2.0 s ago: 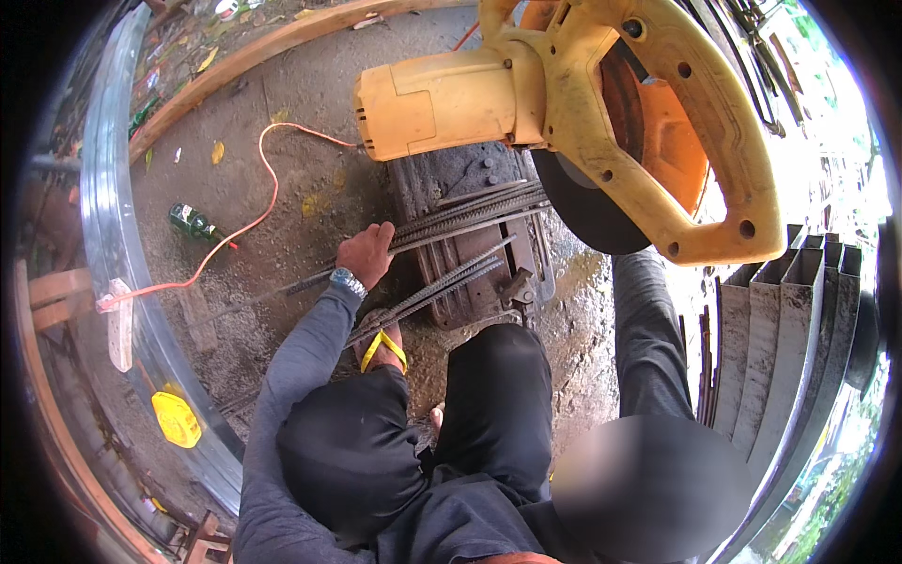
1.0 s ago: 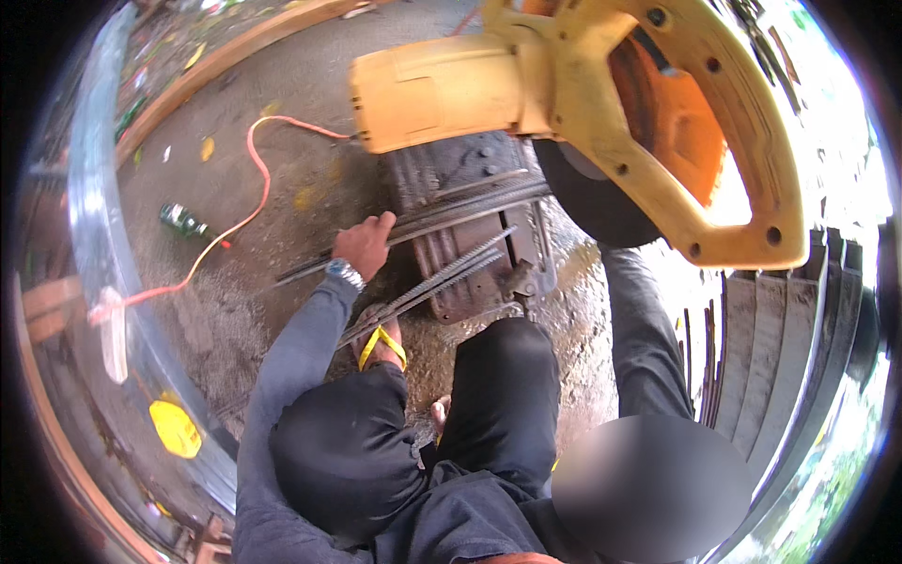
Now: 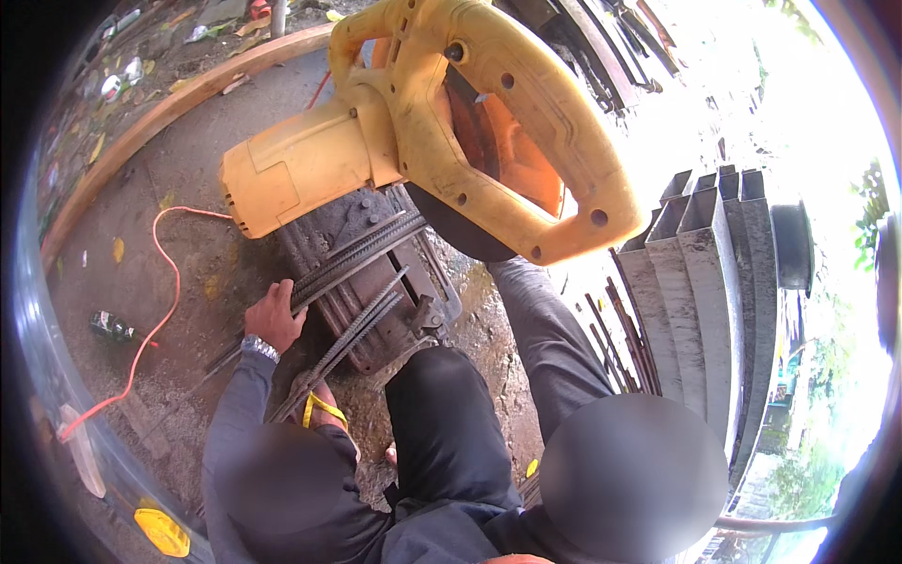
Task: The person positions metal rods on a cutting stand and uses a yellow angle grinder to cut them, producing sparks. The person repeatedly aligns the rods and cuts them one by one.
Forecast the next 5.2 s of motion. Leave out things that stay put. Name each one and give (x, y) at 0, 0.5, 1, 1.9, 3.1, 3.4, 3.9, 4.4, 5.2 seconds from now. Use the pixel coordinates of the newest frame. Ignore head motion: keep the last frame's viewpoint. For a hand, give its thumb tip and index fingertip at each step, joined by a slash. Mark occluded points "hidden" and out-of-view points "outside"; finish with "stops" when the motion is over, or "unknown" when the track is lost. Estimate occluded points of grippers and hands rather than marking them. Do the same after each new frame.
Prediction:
yellow chop saw: (423, 134) (423, 134) (423, 134) (423, 134) (423, 134) (423, 134) (418, 165) (416, 183) (423, 190)
left hand: (301, 310)/(287, 284) (301, 307)/(287, 284) (305, 304)/(291, 278) (292, 302)/(285, 286) (299, 292)/(296, 284) (303, 288)/(298, 279) (306, 284)/(303, 274) stops
right hand: (459, 224)/(458, 212) (457, 218)/(456, 204) (459, 212)/(457, 197) (429, 208)/(424, 185) (663, 289)/(652, 246) (416, 52)/(459, 54) (425, 105)/(428, 132) (461, 164)/(483, 205) (476, 221)/(493, 256)

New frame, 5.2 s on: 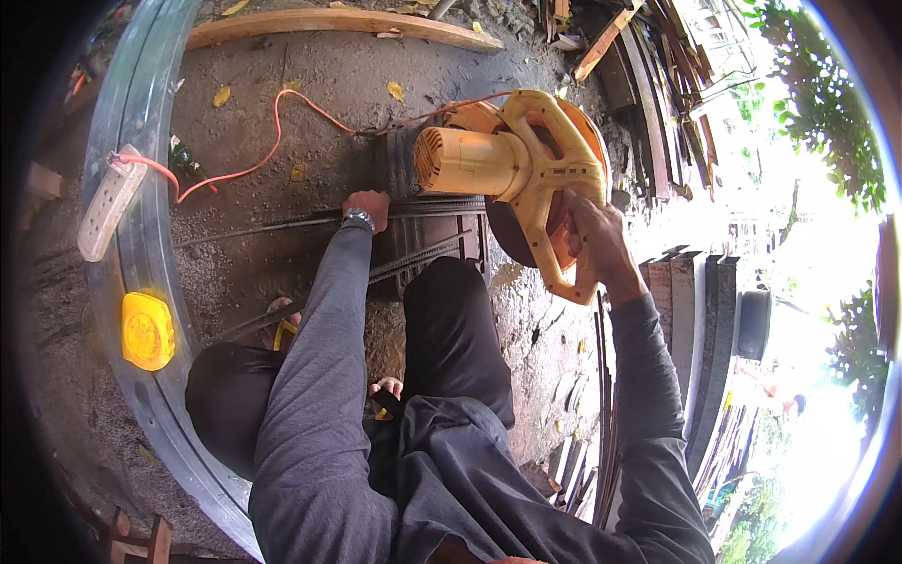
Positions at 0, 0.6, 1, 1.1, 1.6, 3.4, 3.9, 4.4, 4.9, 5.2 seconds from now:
yellow chop saw: (536, 172) (528, 179) (527, 181) (528, 180) (513, 180) stops
bundle of long rebar rods: (411, 209) (411, 209) (411, 210) (410, 209) (378, 208) (377, 209) (388, 207) stops
right hand: (571, 195)/(569, 221) (563, 211)/(557, 235) (563, 214)/(555, 237) (562, 218)/(553, 237) (541, 230)/(531, 216) (535, 240)/(529, 225) (539, 237)/(530, 216) (540, 244)/(533, 217) (541, 236)/(536, 227) (540, 238)/(536, 227)

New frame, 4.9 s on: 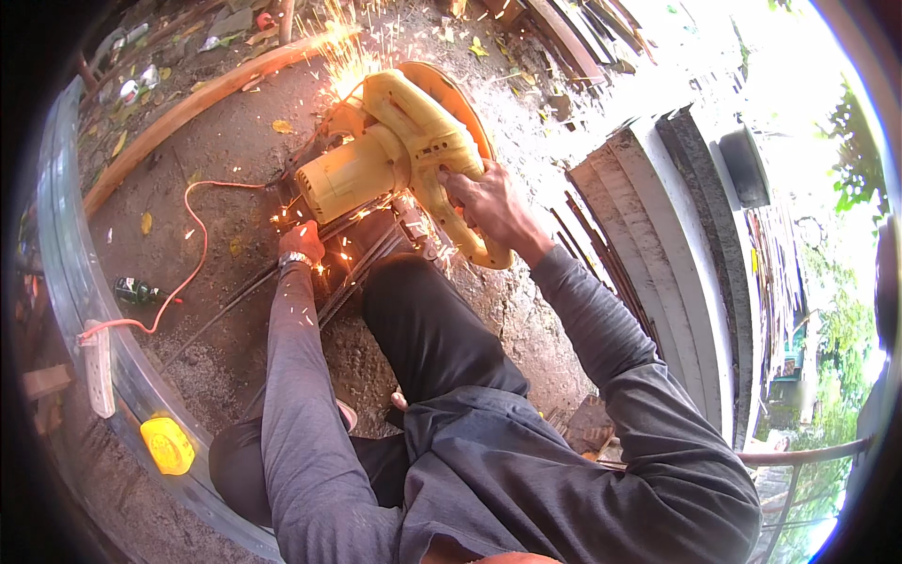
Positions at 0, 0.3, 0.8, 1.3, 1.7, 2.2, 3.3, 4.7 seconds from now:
right hand: (449, 189)/(444, 182) (449, 192)/(444, 181) (452, 192)/(443, 184) (444, 192)/(445, 183) (455, 199)/(442, 184) (448, 203)/(441, 202) (446, 189)/(455, 191) (443, 192)/(448, 184)

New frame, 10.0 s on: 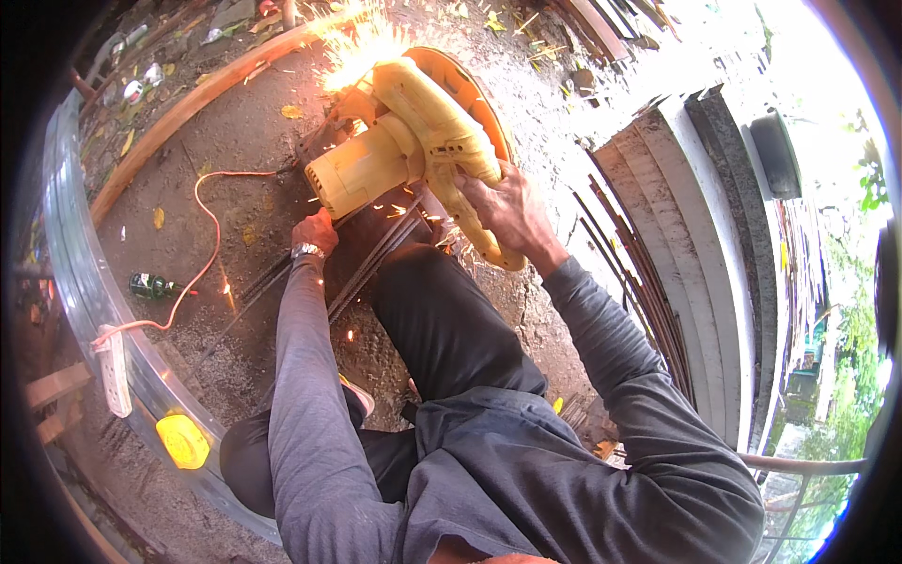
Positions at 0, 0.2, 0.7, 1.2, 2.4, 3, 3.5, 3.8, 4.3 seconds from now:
yellow chop saw: (417, 138) (417, 149) (426, 115) (437, 80) stops
bundle of long rebar rods: (344, 220) (335, 229) (346, 206) (351, 208) (369, 206) stops
single long thin rod: hidden hidden hidden hidden (524, 133) (534, 153) (553, 132) stops
left hand: (327, 224)/(323, 222) (329, 226)/(325, 222) (326, 233)/(317, 221) (330, 238)/(319, 216) (343, 358)/(314, 296) (303, 330)/(287, 282) (296, 348)/(280, 302) (293, 348)/(275, 308) (288, 357)/(272, 319)
right hand: (461, 190)/(468, 174) (462, 210)/(463, 191) (439, 99)/(452, 108) (593, 72)/(572, 87) (446, 148)/(449, 156) (473, 175)/(479, 185) (453, 151)/(444, 136) (461, 138)/(453, 131) (459, 140)/(456, 135)

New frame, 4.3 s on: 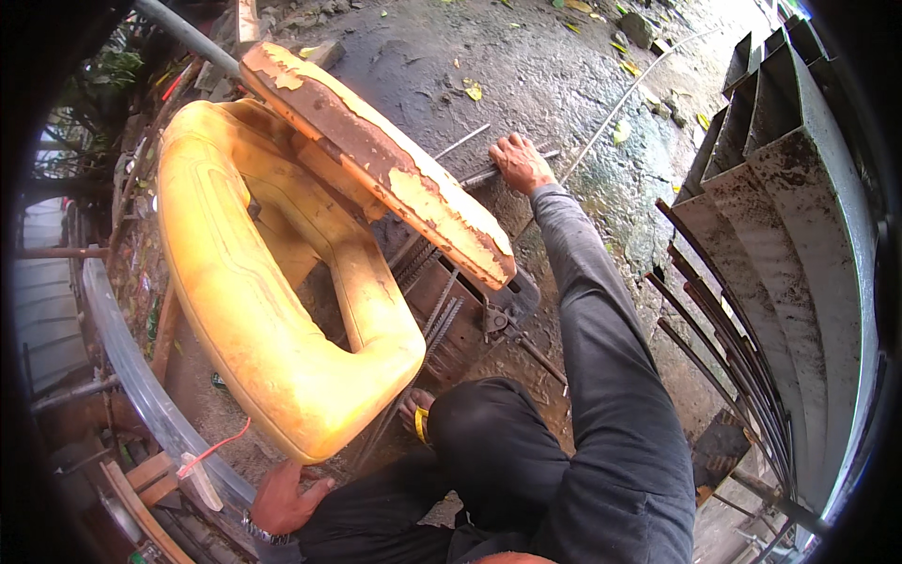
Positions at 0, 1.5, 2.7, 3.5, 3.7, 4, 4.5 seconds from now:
bunch of short rebar pieces: (505, 168) (530, 168) (542, 185) (641, 327) (652, 384) (655, 452) (678, 477)
left hand: (327, 488)/(311, 450) (342, 488)/(325, 447) (369, 469)/(354, 414) (380, 456)/(376, 402) (374, 448)/(376, 400) (379, 445)/(381, 407) (379, 433)/(381, 396)
right hand: (502, 161)/(496, 155) (502, 164)/(496, 152) (539, 180)/(533, 168) (603, 304)/(596, 293) (612, 363)/(610, 357) (627, 452)/(631, 452) (665, 484)/(674, 488)

